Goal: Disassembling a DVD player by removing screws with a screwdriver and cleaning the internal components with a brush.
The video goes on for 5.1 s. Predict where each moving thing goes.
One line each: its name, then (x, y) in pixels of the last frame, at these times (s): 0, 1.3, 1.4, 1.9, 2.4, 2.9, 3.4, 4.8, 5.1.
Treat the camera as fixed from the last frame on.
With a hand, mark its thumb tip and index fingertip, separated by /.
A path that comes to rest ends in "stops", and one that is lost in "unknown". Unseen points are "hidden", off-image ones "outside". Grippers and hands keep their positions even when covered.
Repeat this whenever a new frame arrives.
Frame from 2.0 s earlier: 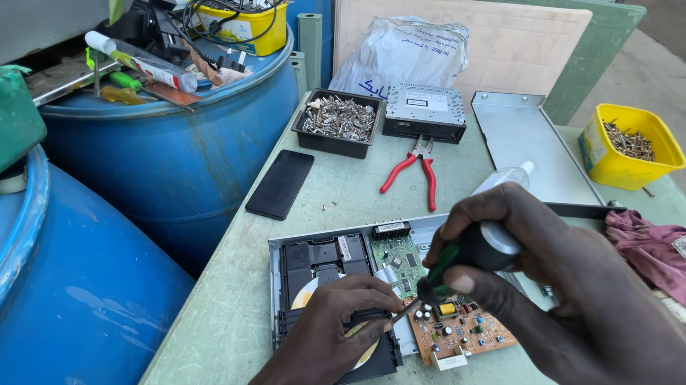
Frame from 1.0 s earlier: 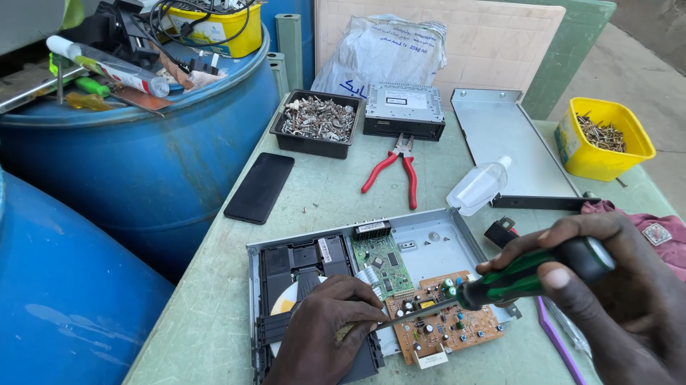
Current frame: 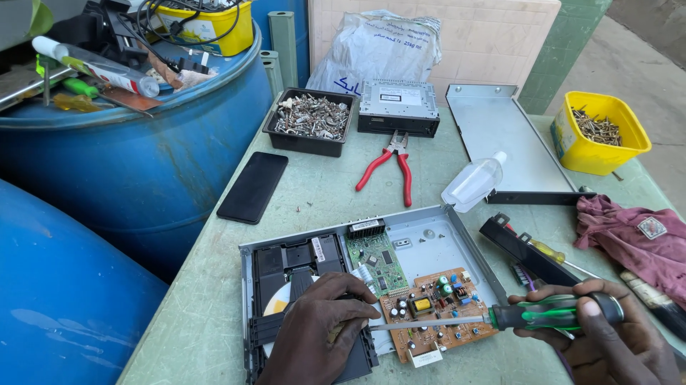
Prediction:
green and black screwdriver: (506, 317) (503, 317) (504, 316) (488, 303) (487, 303) (491, 303) (482, 304) (383, 271) (376, 270)
left hand: (368, 316)/(382, 315) (368, 319)/(384, 320) (366, 321)/(383, 323) (364, 323)/(382, 326) (359, 327)/(388, 325) (362, 326)/(385, 324) (357, 327)/(383, 326) (376, 329)/(378, 321) (375, 330)/(380, 322)
right hand: (586, 307)/(574, 292) (588, 312)/(578, 295) (591, 312)/(583, 293) (569, 289)/(560, 267) (565, 290)/(557, 264) (580, 289)/(571, 258) (557, 291)/(553, 260) (357, 251)/(379, 221) (344, 258)/(368, 224)

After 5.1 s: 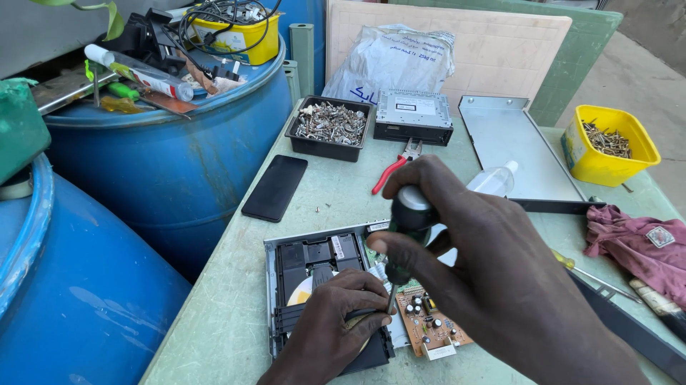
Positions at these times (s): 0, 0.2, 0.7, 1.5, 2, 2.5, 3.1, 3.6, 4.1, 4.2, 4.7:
green and black screwdriver: (403, 255) (404, 245) (411, 260) (413, 246) (407, 254) (400, 242) (385, 255) (408, 263) (403, 266) (405, 255) (387, 268)
left hand: (393, 320)/(397, 312) (392, 319)/(398, 313) (399, 320)/(403, 314) (396, 318)/(399, 314) (397, 317)/(403, 314) (401, 317)/(403, 308) (395, 303)/(397, 301) (402, 309)/(410, 312) (399, 312)/(407, 313) stops
right hand: (375, 243)/(397, 214) (394, 241)/(375, 195) (361, 271)/(414, 221) (376, 247)/(431, 224) (392, 264)/(391, 212) (342, 256)/(407, 232) (351, 278)/(368, 220) (380, 281)/(378, 234) (387, 280)/(407, 233) (362, 274)/(422, 234) (382, 285)/(364, 223)

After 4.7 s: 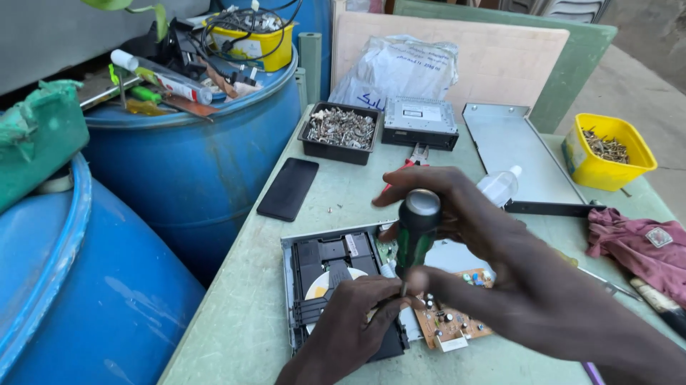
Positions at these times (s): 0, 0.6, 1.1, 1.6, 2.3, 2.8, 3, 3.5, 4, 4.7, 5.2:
green and black screwdriver: (412, 250) (417, 250) (414, 254) (419, 257) (420, 248) (417, 246) (432, 260) (443, 228) (458, 230) (439, 226) (446, 229)
left hand: (410, 300)/(418, 303) (409, 306)/(415, 313) (406, 307)/(403, 312) (405, 311)/(416, 308) (412, 301)/(417, 308) (411, 305)/(420, 311) (410, 306)/(422, 311) (413, 303)/(430, 297) (412, 304)/(416, 311) (412, 301)/(431, 294) (411, 301)/(426, 306)
right hand: (408, 265)/(390, 211) (380, 263)/(417, 228) (381, 265)/(409, 230) (421, 258)/(395, 215) (398, 268)/(429, 223) (381, 257)/(412, 219) (397, 261)/(396, 225) (393, 201)/(422, 256) (422, 176)/(414, 244) (390, 204)/(422, 252) (400, 192)/(415, 246)

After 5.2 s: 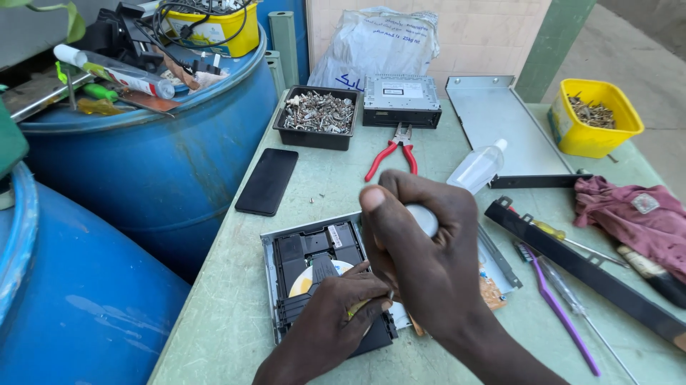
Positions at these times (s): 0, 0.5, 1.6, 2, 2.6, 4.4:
green and black screwdriver: (419, 225) (477, 106) (382, 188) (390, 187) stops
left hand: (394, 296)/(411, 299) (313, 251)/(319, 209) (336, 332)/(319, 233) (301, 306)/(296, 225) (294, 281)/(290, 231) (273, 254)/(265, 228)
right hand: (363, 189)/(385, 246) outside/(440, 23) (362, 191)/(348, 151) (424, 241)/(401, 214) (457, 314)/(441, 290) (425, 335)/(420, 318)

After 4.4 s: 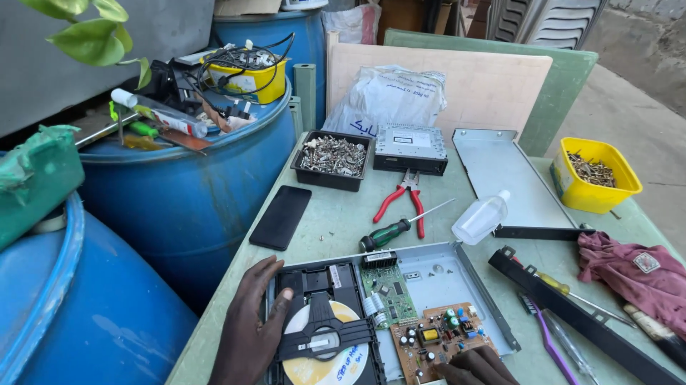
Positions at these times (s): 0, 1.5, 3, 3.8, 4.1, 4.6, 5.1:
left hand: (289, 287)/(282, 261) (288, 298)/(280, 270) (280, 272)/(295, 268) (275, 274)/(295, 269) (276, 272)/(294, 269) (278, 269)/(294, 265) (277, 268)/(296, 261)
right hand: (432, 382)/(427, 363) outside/(429, 370) (455, 378)/(446, 350) (500, 367)/(487, 345) (506, 354)/(502, 332) (512, 347)/(505, 322) (531, 344)/(519, 312)

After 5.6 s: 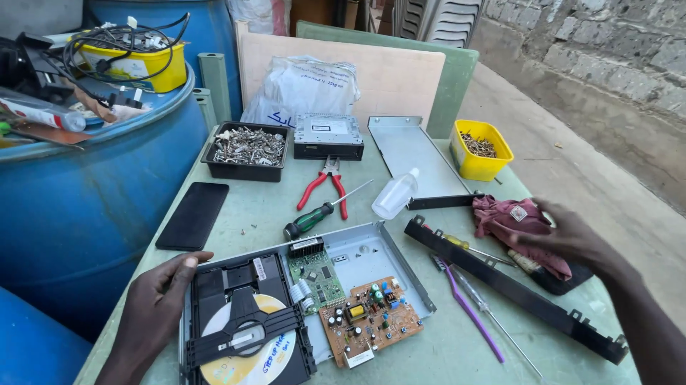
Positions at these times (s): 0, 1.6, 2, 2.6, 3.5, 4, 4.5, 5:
wide wooden paintbrush: (541, 260) (572, 220) (562, 254) (449, 281) (449, 298) (430, 288) (443, 301) (447, 301)
left hand: (193, 259)/(213, 256) (195, 265)/(212, 257) (198, 261)/(214, 256) (206, 264)/(218, 257) (350, 348)/(340, 294) (365, 372)/(348, 303) stops
right hand: (514, 238)/(530, 199) (575, 225)/(585, 238) (577, 319)/(589, 288) (457, 321)/(465, 306) (436, 333)/(464, 299) (411, 331)/(443, 311) (429, 348)/(462, 326) (430, 342)/(467, 326)

